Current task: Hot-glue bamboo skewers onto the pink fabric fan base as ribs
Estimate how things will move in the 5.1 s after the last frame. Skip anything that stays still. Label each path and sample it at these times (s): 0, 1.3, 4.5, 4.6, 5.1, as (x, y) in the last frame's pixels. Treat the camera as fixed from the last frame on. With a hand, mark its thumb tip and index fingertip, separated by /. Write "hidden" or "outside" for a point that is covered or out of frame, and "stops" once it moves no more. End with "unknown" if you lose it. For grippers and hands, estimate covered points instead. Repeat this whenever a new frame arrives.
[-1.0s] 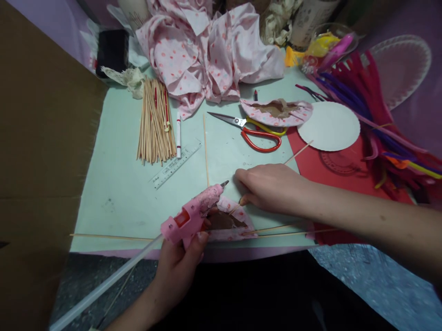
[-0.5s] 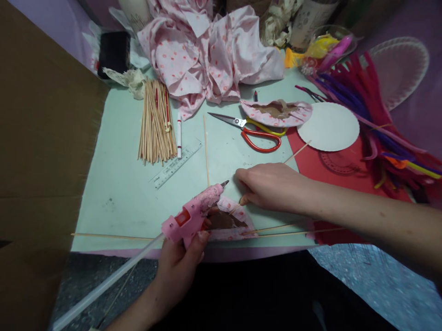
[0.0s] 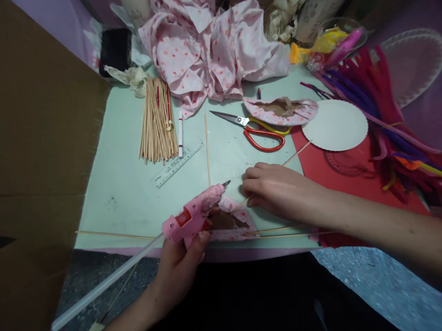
pink hot glue gun: (193, 216) (157, 254) (202, 226) stops
left hand: (208, 227)/(211, 224) (179, 255)/(199, 253) (216, 240)/(221, 236) (217, 240)/(221, 235) (217, 241)/(222, 230)
right hand: (251, 199)/(252, 197) (314, 204)/(308, 198) (254, 202)/(246, 204) stops

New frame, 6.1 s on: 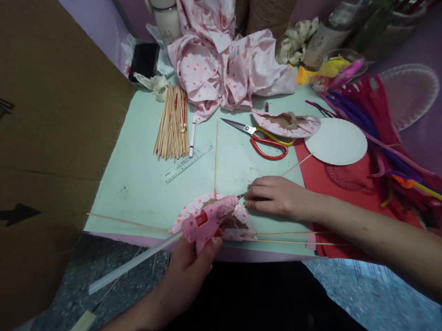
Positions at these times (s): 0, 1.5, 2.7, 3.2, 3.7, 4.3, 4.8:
pink hot glue gun: (207, 221) (208, 222) hidden hidden (164, 229) (199, 232) (203, 240)
bamboo skewer: (274, 181) (274, 181) (265, 184) stops
bamboo skewer: hidden hidden hidden hidden (228, 139) (316, 201) (314, 211)
right hand: (254, 205)/(248, 207) (255, 202)/(247, 206) (173, 112)/(178, 116) (161, 105)/(169, 103) (212, 112)/(215, 122) (316, 202)/(301, 202) (321, 213)/(303, 211)

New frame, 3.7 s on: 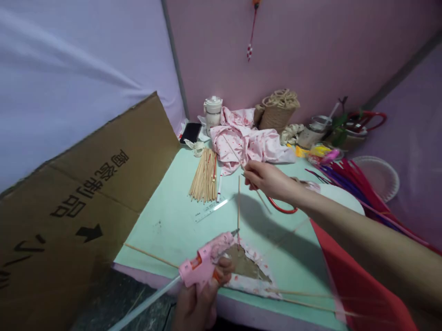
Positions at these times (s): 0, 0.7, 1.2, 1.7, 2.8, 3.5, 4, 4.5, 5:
pink hot glue gun: (205, 262) (234, 270) (236, 283) (257, 288) (266, 289) (258, 291) (257, 294) (260, 295) (270, 300)
bamboo skewer: (257, 191) (336, 255) (337, 266) (354, 269) (357, 267) (352, 267) (353, 266) (354, 267) (354, 270)
left hand: (217, 265)/(225, 285) (246, 290)/(241, 306) (243, 309)/(239, 321) (267, 306)/(266, 297) (276, 312)/(280, 283) (270, 313)/(265, 287) (273, 316)/(262, 319) (273, 315)/(269, 303) (281, 317)/(276, 311)
right hand: (246, 172)/(248, 179) (336, 256)/(322, 255) (344, 269)/(327, 265) (361, 272)/(343, 267) (366, 271)/(347, 267) (362, 271)/(345, 267) (359, 270)/(342, 266) (361, 271)/(342, 268) (360, 275)/(343, 270)

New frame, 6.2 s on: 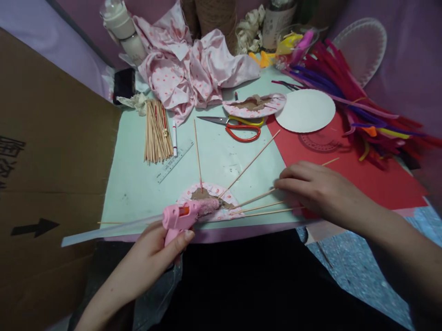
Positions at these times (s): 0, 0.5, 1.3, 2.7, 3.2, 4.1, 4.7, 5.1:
pink hot glue gun: (187, 214) (197, 180) (206, 177) (204, 174) (194, 190) (191, 197) (189, 198) (194, 196)
bamboo skewer: (287, 184) (290, 183) (296, 195) (291, 191) (281, 187) (277, 190) (272, 189) (272, 187)
left hand: (195, 228)/(174, 254) (197, 195)/(181, 202) (212, 189)/(191, 196) (207, 188)/(188, 192) (195, 202)/(186, 214) (190, 212)/(196, 218) (189, 211)/(196, 218) (195, 210)/(180, 225)
right hand: (291, 185)/(277, 188) (296, 183)/(283, 185) (304, 197)/(286, 198) (296, 193)/(281, 194) (289, 191)/(273, 192) (285, 192)/(269, 196) (255, 204)/(242, 206) (252, 209)/(241, 208)

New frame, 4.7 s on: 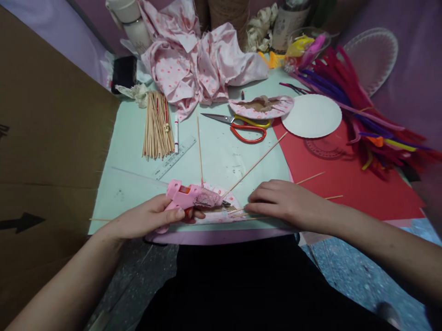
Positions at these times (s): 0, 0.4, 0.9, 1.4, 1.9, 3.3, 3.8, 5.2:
left hand: (192, 212)/(197, 219) (197, 211)/(180, 227) (195, 214)/(182, 224) (196, 211)/(176, 229) (187, 211)/(184, 224) (196, 209)/(186, 223) (195, 209)/(187, 221) (197, 210)/(172, 226)
right hand: (259, 208)/(245, 209) (256, 212)/(244, 211) (254, 212)/(246, 211) (256, 211)/(244, 210) (336, 170)/(314, 165) (262, 209)/(248, 207) (260, 210)/(250, 206) (264, 209)/(247, 209)

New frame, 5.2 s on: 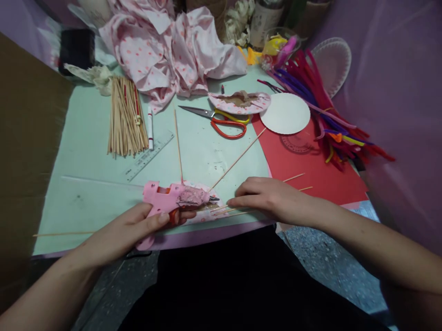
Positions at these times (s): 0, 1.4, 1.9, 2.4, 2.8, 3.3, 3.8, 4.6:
left hand: (175, 212)/(147, 233) (173, 210)/(149, 227) (173, 212)/(153, 229) (175, 210)/(164, 223) (175, 210)/(167, 221) (179, 210)/(153, 228) (180, 212)/(159, 230) (174, 210)/(165, 224)
right hand: (245, 204)/(229, 206) (243, 208)/(228, 208) (241, 206)/(226, 209) (240, 209)/(226, 209) (241, 208)/(227, 209) (238, 209)/(228, 207) (237, 209)/(230, 207) (317, 161)/(296, 150)

